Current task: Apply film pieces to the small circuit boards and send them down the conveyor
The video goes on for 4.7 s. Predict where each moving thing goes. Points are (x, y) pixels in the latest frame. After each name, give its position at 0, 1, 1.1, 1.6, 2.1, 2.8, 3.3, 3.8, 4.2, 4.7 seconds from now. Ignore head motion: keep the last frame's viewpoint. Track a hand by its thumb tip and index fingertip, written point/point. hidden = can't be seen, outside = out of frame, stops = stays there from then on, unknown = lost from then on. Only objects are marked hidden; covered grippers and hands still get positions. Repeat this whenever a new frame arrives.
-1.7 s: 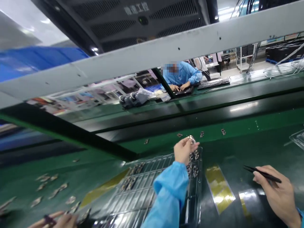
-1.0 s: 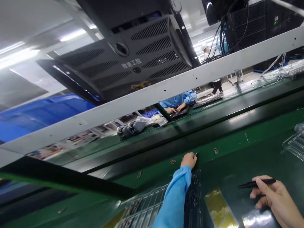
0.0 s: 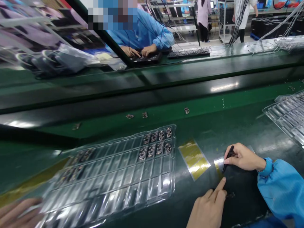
black tweezers: (228, 159) (234, 146) (231, 148) (228, 150) (227, 151) (233, 155) (241, 145) (241, 139) (240, 137) (236, 151)
small circuit board: (231, 195) (211, 155) (210, 155) (211, 156) (211, 157) (210, 158) (191, 109) (179, 108) stops
small circuit board: (187, 110) (187, 110) (187, 110) (187, 110) (187, 110) (187, 110) (187, 110) (187, 110) (193, 133) (203, 166)
left hand: (219, 199)/(223, 199) (215, 157)/(213, 157) (216, 156)/(213, 156) (218, 157)/(215, 156) (218, 157)/(216, 157) (210, 157)/(211, 162) (190, 106)/(192, 109) (153, 114)/(150, 113) (134, 108)/(129, 107) (198, 165)/(199, 162)
right hand: (224, 162)/(225, 161) (233, 143)/(232, 144) (230, 146)/(230, 147) (225, 149)/(225, 149) (225, 149)/(224, 150) (226, 154)/(224, 152) (235, 146)/(234, 144) (235, 141)/(234, 136) (238, 138)/(233, 135) (232, 150)/(232, 150)

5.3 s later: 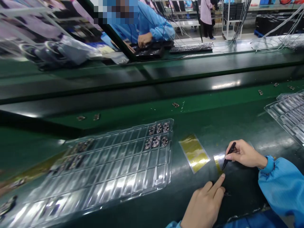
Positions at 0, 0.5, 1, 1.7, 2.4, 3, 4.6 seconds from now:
black tweezers: (228, 156) (230, 156) (239, 138) (228, 146) (226, 147) (226, 148) (228, 152)
small circuit board: (227, 193) (227, 193) (201, 153) (212, 149) (210, 148) (210, 150) (170, 101)
left hand: (219, 195)/(222, 196) (219, 194)/(223, 195) (208, 159)/(203, 151) (215, 150)/(212, 146) (215, 149)/(212, 148) (211, 149)/(212, 150) unknown
right hand: (225, 157)/(227, 157) (225, 157)/(228, 157) (240, 135)/(239, 137) (226, 143)/(226, 145) (224, 145)/(224, 147) (225, 147)/(223, 147) (225, 151)/(227, 151)

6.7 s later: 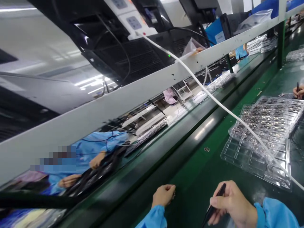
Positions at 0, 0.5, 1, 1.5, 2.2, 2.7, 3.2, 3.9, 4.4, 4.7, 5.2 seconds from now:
black tweezers: (215, 204) (208, 226) outside outside outside outside outside (213, 224) outside outside outside
small circuit board: (173, 194) outside outside outside outside outside outside outside stops
left hand: (179, 183)/(176, 188) outside outside outside outside outside outside outside outside outside outside
right hand: (208, 201)/(214, 199) (205, 222)/(212, 220) outside outside outside outside outside outside/(210, 223) outside outside outside

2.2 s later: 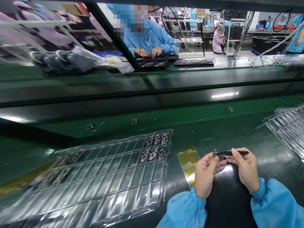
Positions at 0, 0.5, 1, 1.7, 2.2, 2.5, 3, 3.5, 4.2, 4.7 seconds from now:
black tweezers: (233, 153) (233, 153) (245, 150) (248, 146) (228, 160) (222, 158) (222, 159) (237, 153) (256, 135) (243, 146)
small circuit board: (219, 155) (218, 155) (216, 155) (147, 118) stops
small circuit board: (231, 109) (231, 109) (231, 109) (231, 109) (231, 109) (231, 109) (231, 109) (231, 109) (192, 115) (213, 154)
left hand: (221, 156)/(221, 154) (219, 155)/(220, 154) (216, 155)/(217, 156) (191, 128)/(187, 125) (218, 203)/(219, 188) (216, 191)/(217, 177) (217, 190)/(217, 177) (209, 167)/(209, 162) (200, 113)/(199, 116) (222, 156)/(217, 151)
right hand: (233, 150)/(233, 151) (233, 150)/(233, 152) (241, 151)/(240, 147) (245, 145)/(242, 144) (224, 162)/(225, 162) (216, 159)/(219, 158) (216, 160)/(219, 160) (235, 148)/(234, 152) (257, 129)/(251, 134) (241, 143)/(239, 145)

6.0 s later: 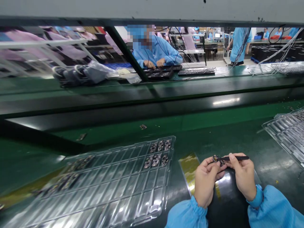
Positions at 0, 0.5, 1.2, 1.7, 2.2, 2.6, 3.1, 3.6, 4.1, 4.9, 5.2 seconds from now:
black tweezers: (234, 158) (233, 158) (243, 160) (234, 165) (223, 167) (223, 167) (224, 166) (225, 166) (227, 166) (236, 155) (232, 157)
small circuit board: (218, 160) (218, 160) (210, 141) (155, 125) stops
small circuit board: (164, 160) (164, 160) (164, 160) (164, 160) (164, 160) (164, 160) (164, 160) (164, 160) (167, 165) (207, 160) (215, 162)
left hand: (221, 161)/(217, 160) (219, 161)/(216, 160) (207, 141)/(206, 142) (210, 173)/(210, 173) (218, 201)/(219, 187) (218, 201)/(219, 187) (219, 202)/(220, 188) (158, 165)/(160, 165) (170, 171)/(168, 163) (213, 164)/(208, 159) (220, 166)/(216, 162)
right hand: (231, 155)/(230, 157) (231, 155)/(229, 157) (236, 160)/(235, 153) (229, 164)/(229, 164) (219, 168)/(220, 166) (218, 169)/(220, 167) (220, 165)/(223, 166) (222, 165)/(223, 168) (222, 166)/(223, 168) (233, 152)/(232, 153) (229, 155)/(228, 156)

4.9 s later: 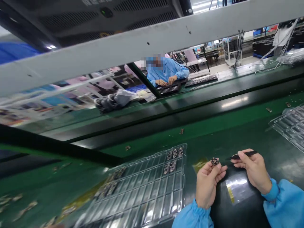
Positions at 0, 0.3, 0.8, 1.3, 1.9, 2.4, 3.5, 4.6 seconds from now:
black tweezers: (242, 155) (239, 158) (237, 159) (236, 159) (237, 161) (248, 161) (233, 168) (257, 143)
small circuit board: (216, 162) (224, 164) (223, 164) (223, 164) (222, 165) (208, 145) (190, 128) (190, 128)
left hand: (222, 166)/(218, 161) (230, 167)/(226, 163) (229, 167)/(226, 164) (229, 167)/(226, 164) (223, 164)/(225, 164) (207, 142)/(209, 144) (233, 201)/(234, 188) (235, 130)/(232, 133)
right hand: (239, 153)/(239, 154) (235, 156)/(236, 157) (233, 157)/(234, 159) (232, 157)/(233, 160) (232, 161)/(231, 161) (240, 161)/(238, 155) (229, 171)/(232, 170) (254, 140)/(254, 144)

